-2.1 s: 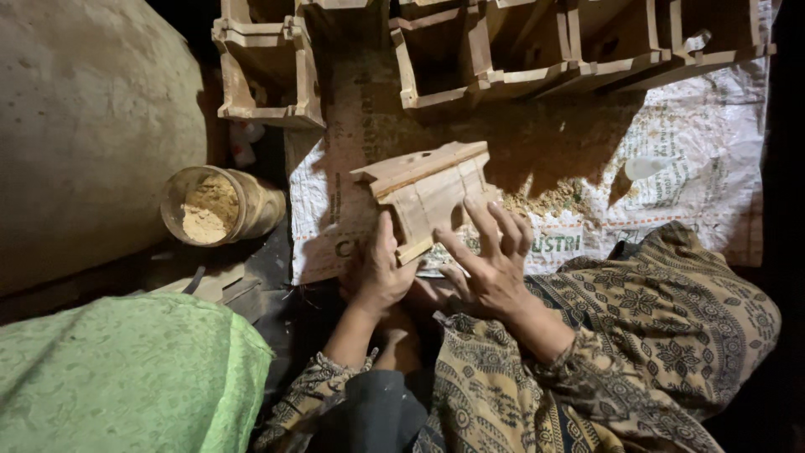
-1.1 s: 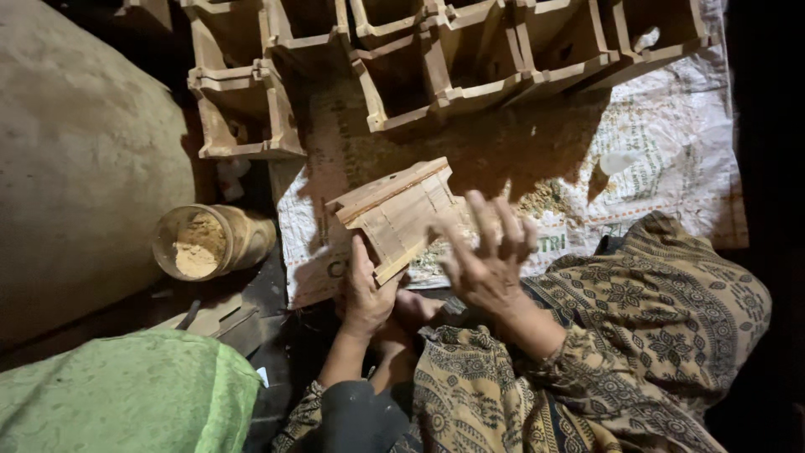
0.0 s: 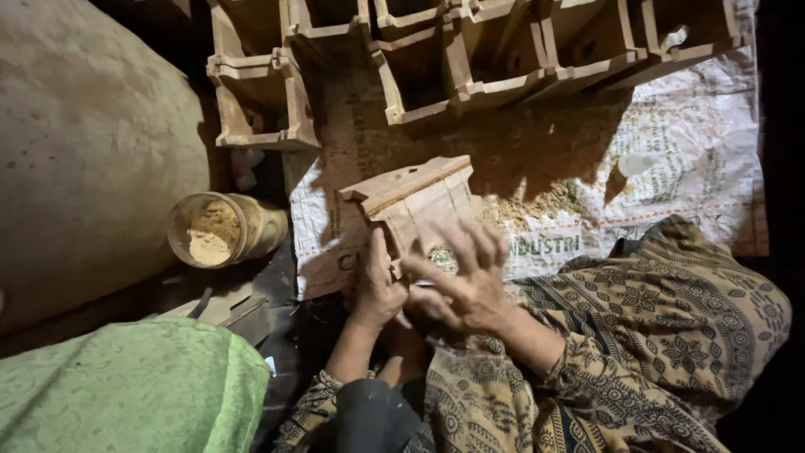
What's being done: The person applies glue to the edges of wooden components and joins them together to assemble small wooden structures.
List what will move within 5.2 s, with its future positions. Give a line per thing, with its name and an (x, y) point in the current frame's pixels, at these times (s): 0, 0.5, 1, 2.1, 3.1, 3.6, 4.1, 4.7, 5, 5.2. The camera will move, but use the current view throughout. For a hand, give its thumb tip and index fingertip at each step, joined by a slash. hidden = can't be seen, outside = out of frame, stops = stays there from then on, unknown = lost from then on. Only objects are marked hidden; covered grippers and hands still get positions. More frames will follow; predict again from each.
small wooden box: (415, 209) (410, 215) (415, 227) (417, 232) (404, 225) (408, 225) (414, 226) (422, 233) stops
left hand: (403, 276)/(375, 231) (402, 267)/(360, 224) (399, 279)/(366, 226) (390, 295)/(361, 246) (395, 269)/(372, 255) (397, 268)/(377, 261) (392, 270)/(380, 263) (399, 273)/(387, 266) stops
right hand: (414, 293)/(407, 255) (501, 197)/(500, 195) (513, 212)/(517, 212) (492, 239)/(495, 220) (549, 205)/(543, 210) (473, 240)/(477, 237) (473, 245)/(489, 211) (483, 250)/(490, 209) (482, 248)/(488, 207) (490, 249)/(493, 206)

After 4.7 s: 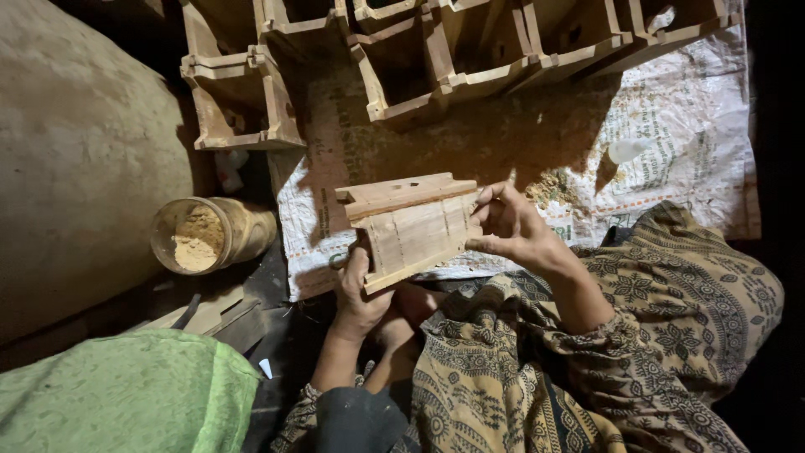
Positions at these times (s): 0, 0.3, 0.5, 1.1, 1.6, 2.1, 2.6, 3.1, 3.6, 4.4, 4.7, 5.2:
small wooden box: (410, 229) (410, 229) (409, 229) (412, 230) (410, 229) (409, 227) (386, 217) (375, 208) (379, 206) stops
small white glue bottle: (625, 150) (625, 150) (625, 150) (625, 150) (625, 150) (625, 150) (625, 150) (487, 210) (380, 283) (367, 293) (369, 292) (374, 290)
left hand: (390, 271)/(377, 264) (387, 272)/(375, 265) (389, 272)/(375, 269) (391, 272)/(376, 269) (391, 271)/(376, 265) (387, 262)/(380, 266) (380, 258)/(365, 257) (375, 255)/(342, 245) (377, 272)/(364, 246) (361, 252)/(363, 242) (367, 260)/(364, 246) (377, 261)/(367, 250)
right hand: (472, 244)/(478, 202) (472, 242)/(477, 200) (479, 244)/(481, 199) (474, 242)/(476, 197) (471, 243)/(472, 190) (471, 258)/(471, 190) (608, 157)/(660, 145) (484, 215)/(496, 187) (413, 281)/(406, 271) (403, 299)/(393, 289) (401, 297)/(395, 292) (409, 295)/(400, 289)

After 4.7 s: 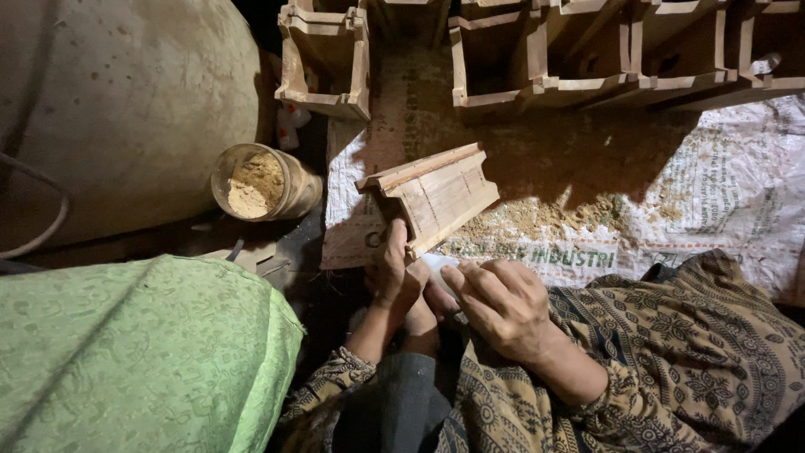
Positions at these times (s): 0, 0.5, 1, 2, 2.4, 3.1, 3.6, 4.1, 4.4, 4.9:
small white glue bottle: (441, 268) (445, 267) (454, 259) (478, 242) (486, 235) (504, 227) (517, 218) (474, 257) (458, 267) (468, 262)
left hand: (410, 242)/(409, 229) (417, 245)/(408, 233) (414, 251)/(410, 227) (422, 246)/(412, 233) (416, 248)/(410, 236) (416, 249)/(409, 240) (421, 251)/(412, 240) (423, 244)/(411, 232) (421, 256)/(415, 229) (422, 247)/(412, 226)
right hand: (455, 282)/(449, 276) (462, 283)/(454, 275) (474, 266)/(464, 264) (498, 257)/(483, 248) (501, 252)/(492, 244) (517, 241)/(505, 233) (530, 231)/(522, 222) (491, 268)/(485, 264) (473, 277)/(462, 267) (487, 272)/(473, 261)

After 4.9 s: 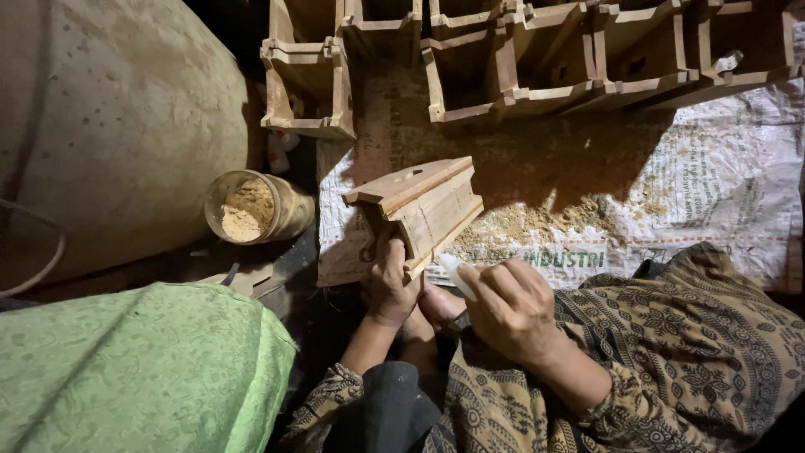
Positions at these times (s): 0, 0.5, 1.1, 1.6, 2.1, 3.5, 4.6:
small wooden box: (420, 210) (417, 207) (387, 199) (385, 201) (387, 217) (388, 228) (419, 222)
small white glue bottle: (457, 273) (473, 253) (672, 199) (660, 185) stops
left hand: (416, 260)/(405, 241) (415, 265)/(403, 245) (395, 239)/(412, 209) (359, 215)/(357, 199) (341, 224)/(344, 219) (354, 231)/(355, 257) (411, 223)/(401, 211)
right hand: (477, 282)/(462, 273) (491, 265)/(485, 259) (659, 206)/(677, 202) (651, 186)/(674, 191) (656, 190)/(679, 185) (510, 204)/(528, 202) (530, 206)/(531, 206)

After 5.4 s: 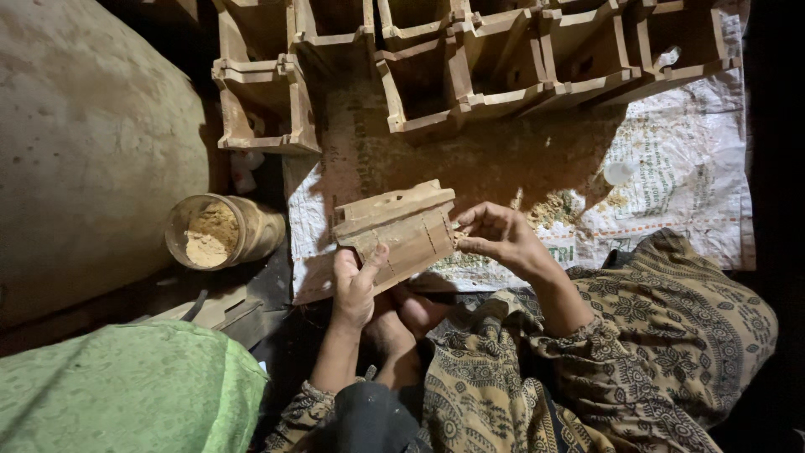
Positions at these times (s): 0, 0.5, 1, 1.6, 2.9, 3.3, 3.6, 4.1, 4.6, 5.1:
small wooden box: (396, 234) (402, 238) (402, 241) (402, 237) (398, 235) (405, 235) (406, 234) (406, 235) (406, 236) (379, 224)
left hand: (372, 253)/(370, 251) (375, 257)/(373, 249) (387, 248)/(382, 234) (378, 252)/(372, 243) (361, 236)/(372, 241) (369, 232)/(377, 238) (366, 232)/(372, 233) (361, 232)/(366, 217) (371, 232)/(368, 226) (345, 227)/(373, 212)
right hand: (460, 247)/(461, 221) (461, 255)/(462, 227) (460, 259)/(467, 229) (459, 233)/(463, 216) (449, 250)/(460, 227) (445, 247)/(455, 218) (443, 245)/(455, 215) (445, 234)/(450, 210) (425, 241)/(447, 208) (531, 209)/(530, 200)

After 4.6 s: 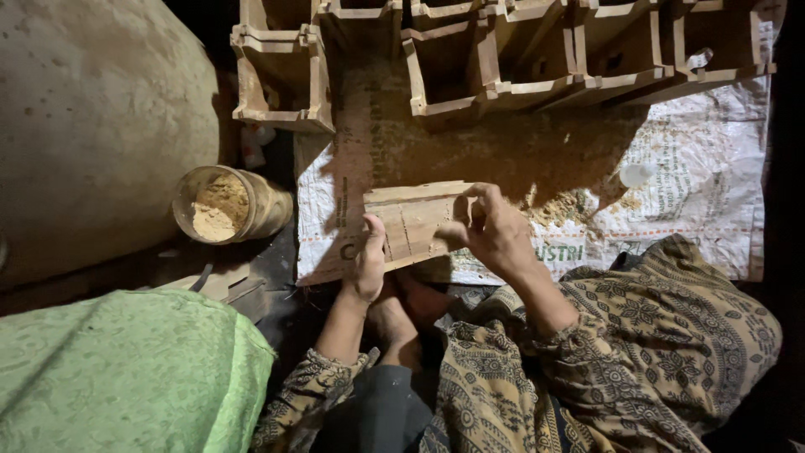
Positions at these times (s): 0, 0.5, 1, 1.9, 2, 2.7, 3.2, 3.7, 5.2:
small wooden box: (418, 224) (395, 208) (412, 208) (425, 217) (425, 218) (426, 213) (425, 210) (420, 199) (422, 193)
left hand: (382, 217)/(377, 211) (361, 209)/(389, 196) (372, 191)/(383, 201) (377, 197)/(384, 202) (378, 191)/(385, 199) (373, 197)/(385, 190) (367, 197)/(373, 192) (354, 201)/(372, 184) (360, 195)/(369, 185)
right hand: (438, 230)/(463, 198) (543, 206)/(543, 196) (512, 210)/(514, 209) (439, 231)/(469, 198) (433, 250)/(462, 196) (419, 250)/(452, 188) (499, 185)/(518, 177) (523, 208)/(525, 210) (522, 209)/(527, 197)

